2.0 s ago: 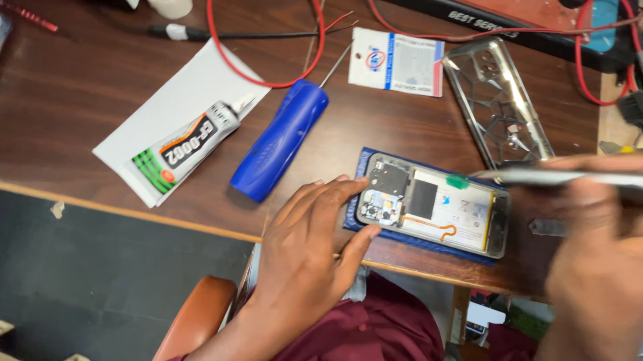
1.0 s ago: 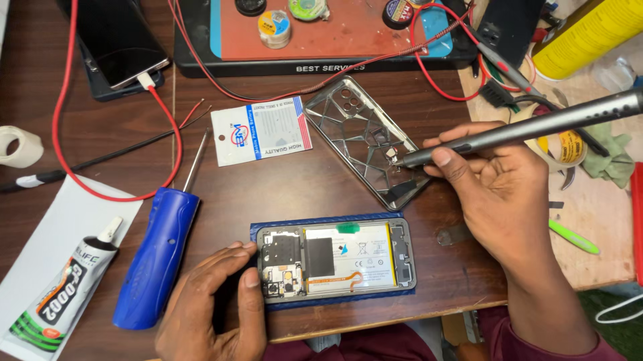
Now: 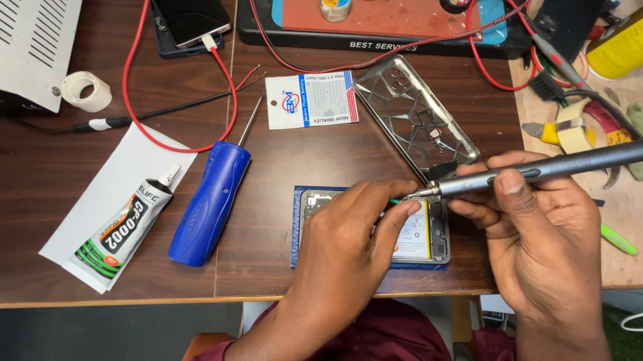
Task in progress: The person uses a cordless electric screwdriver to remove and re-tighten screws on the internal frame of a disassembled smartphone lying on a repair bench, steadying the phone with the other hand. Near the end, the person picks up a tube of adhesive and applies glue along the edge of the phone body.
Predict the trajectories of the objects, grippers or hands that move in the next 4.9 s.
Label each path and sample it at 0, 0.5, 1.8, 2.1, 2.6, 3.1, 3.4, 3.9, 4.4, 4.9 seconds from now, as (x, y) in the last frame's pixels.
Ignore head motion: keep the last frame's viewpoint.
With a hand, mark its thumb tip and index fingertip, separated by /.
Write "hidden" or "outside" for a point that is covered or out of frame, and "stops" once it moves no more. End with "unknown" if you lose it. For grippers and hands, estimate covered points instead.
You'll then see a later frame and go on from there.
silver electric screwdriver: (537, 170) (541, 184) (545, 195) (544, 194) (541, 193) (495, 247) (481, 265) (477, 268) stops
left hand: (412, 206)/(407, 188) (411, 210)/(406, 199) (413, 213)/(410, 202) (414, 216)/(412, 203) (410, 205)/(410, 195) (326, 252)/(329, 238) (358, 260)/(363, 246) (355, 262)/(358, 248) (354, 263)/(354, 247) (351, 260)/(350, 248)
right hand: (511, 176)/(494, 165) (513, 187)/(502, 175) (518, 193)/(512, 182) (519, 193)/(509, 183) (516, 195)/(503, 188) (476, 257)/(499, 244) (466, 272)/(489, 257) (461, 273)/(483, 250) (456, 272)/(479, 251) (452, 272)/(478, 253)

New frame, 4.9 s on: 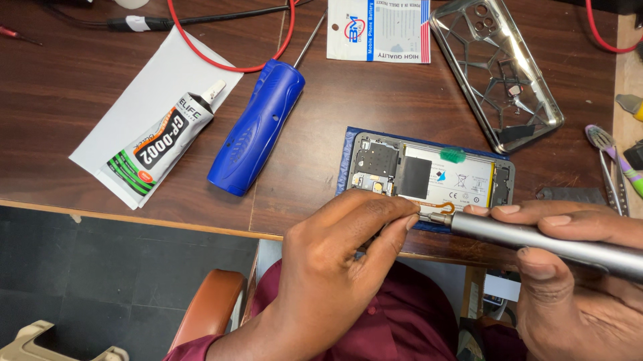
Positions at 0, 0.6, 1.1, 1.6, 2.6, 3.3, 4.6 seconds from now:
silver electric screwdriver: (551, 244) (552, 232) (551, 235) (552, 226) (510, 227) (507, 226) (489, 200)
left hand: (406, 219)/(408, 205) (402, 221)/(407, 205) (403, 222)/(408, 207) (397, 227)/(404, 209) (372, 205)/(377, 188) stops
right hand: (523, 247)/(553, 231) (519, 228)/(545, 228) (523, 224)/(544, 229) (532, 218)/(543, 214) (450, 212)/(479, 205) (451, 211)/(482, 204) (431, 208)/(450, 176)

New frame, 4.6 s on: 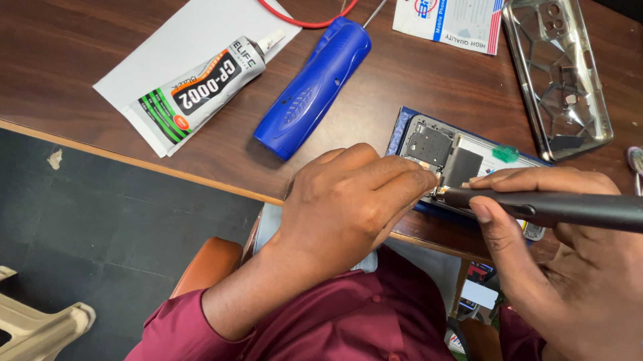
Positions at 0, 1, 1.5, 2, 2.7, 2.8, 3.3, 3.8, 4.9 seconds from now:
silver electric screwdriver: (548, 207) (553, 206) (554, 208) (553, 204) (563, 180) (560, 181) (551, 186) stops
left hand: (414, 199)/(431, 178) (409, 162)/(406, 146) (408, 167)/(406, 152) (407, 165)/(405, 150) (407, 172)/(405, 159) (408, 175)/(402, 164) stops
right hand: (479, 206)/(509, 177) (476, 202)/(501, 179) (477, 200)/(502, 180) (478, 198)/(500, 178) (573, 178)/(577, 180) (561, 181)/(565, 181) (527, 181)/(543, 185) (521, 176)/(532, 175) (533, 186)/(544, 189)

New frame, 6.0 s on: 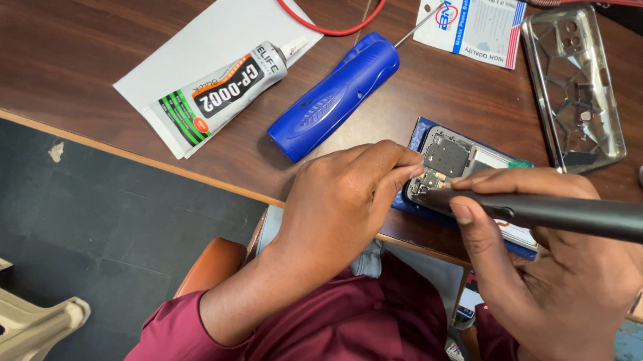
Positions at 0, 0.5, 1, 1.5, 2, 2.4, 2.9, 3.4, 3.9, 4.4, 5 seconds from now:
silver electric screwdriver: (537, 211) (526, 194) (527, 198) (533, 189) (541, 199) (589, 211) (602, 184) (580, 248) (586, 264) (584, 268) (580, 236)
left hand: (414, 167)/(407, 162) (410, 161)/(421, 143) (403, 151)/(419, 124) (387, 206)/(418, 171) (386, 205)/(415, 172) (387, 206)/(421, 177) (401, 194)/(407, 158) (423, 216)/(420, 183) (422, 221)/(422, 196) (427, 225)/(423, 200) (447, 225)/(446, 166)
right hand: (466, 200)/(497, 184) (460, 194)/(482, 170) (459, 195)/(478, 173) (457, 196)/(474, 175) (437, 201)/(460, 182) (610, 205)/(597, 198) (617, 191)/(606, 193) (595, 253)/(582, 250) (598, 262)/(584, 255) (601, 266)/(585, 255) (575, 240)/(555, 233)

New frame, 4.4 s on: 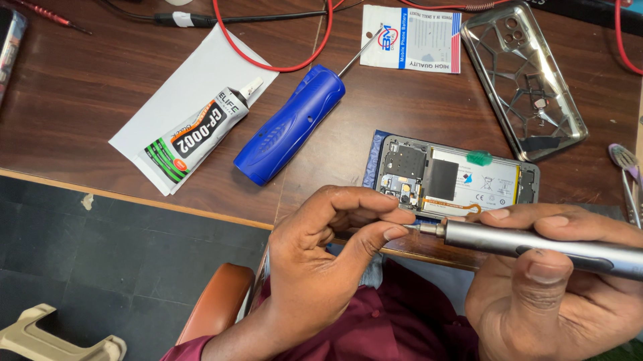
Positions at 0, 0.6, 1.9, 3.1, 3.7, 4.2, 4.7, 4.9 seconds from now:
silver electric screwdriver: (548, 248) (539, 217) (500, 120) (506, 112) (542, 135) (547, 146) (543, 155) (541, 163)
left hand: (391, 224)/(385, 201) (408, 223)/(396, 168) (376, 183)/(390, 153) (369, 174)/(396, 122) (421, 166)/(424, 157) (416, 162)/(414, 159) (409, 161)/(407, 155) (404, 163)/(404, 153)
right hand: (559, 243)/(549, 235) (531, 221)/(519, 218) (442, 122)/(461, 106) (457, 112)/(469, 106) (549, 129)/(531, 126) (555, 146)/(542, 149) (535, 154)/(545, 156) (513, 157)/(534, 162)

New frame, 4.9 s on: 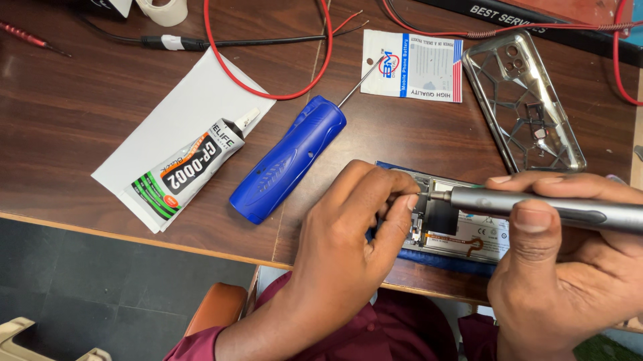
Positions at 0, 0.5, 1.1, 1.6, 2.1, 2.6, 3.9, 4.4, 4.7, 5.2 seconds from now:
silver electric screwdriver: (548, 209) (541, 185) (519, 167) (509, 142) (509, 144) (510, 147) (575, 258) (618, 329) (627, 333) (624, 332)
left hand: (407, 201)/(408, 191) (375, 216)/(394, 186) (376, 224)/(394, 194) (378, 223)/(382, 219) (379, 222)/(388, 212) (378, 222)/(384, 216) (403, 240)/(395, 202) (435, 260)/(430, 233) (442, 266)/(440, 242) (442, 270)/(436, 243)
right hand: (520, 203)/(540, 205) (501, 177)/(523, 170) (450, 164)/(472, 145) (426, 156)/(449, 140) (426, 158)/(450, 142) (429, 159)/(452, 144) (610, 271)/(597, 249) (584, 325)/(598, 310) (597, 324)/(608, 313) (590, 326)/(605, 315)

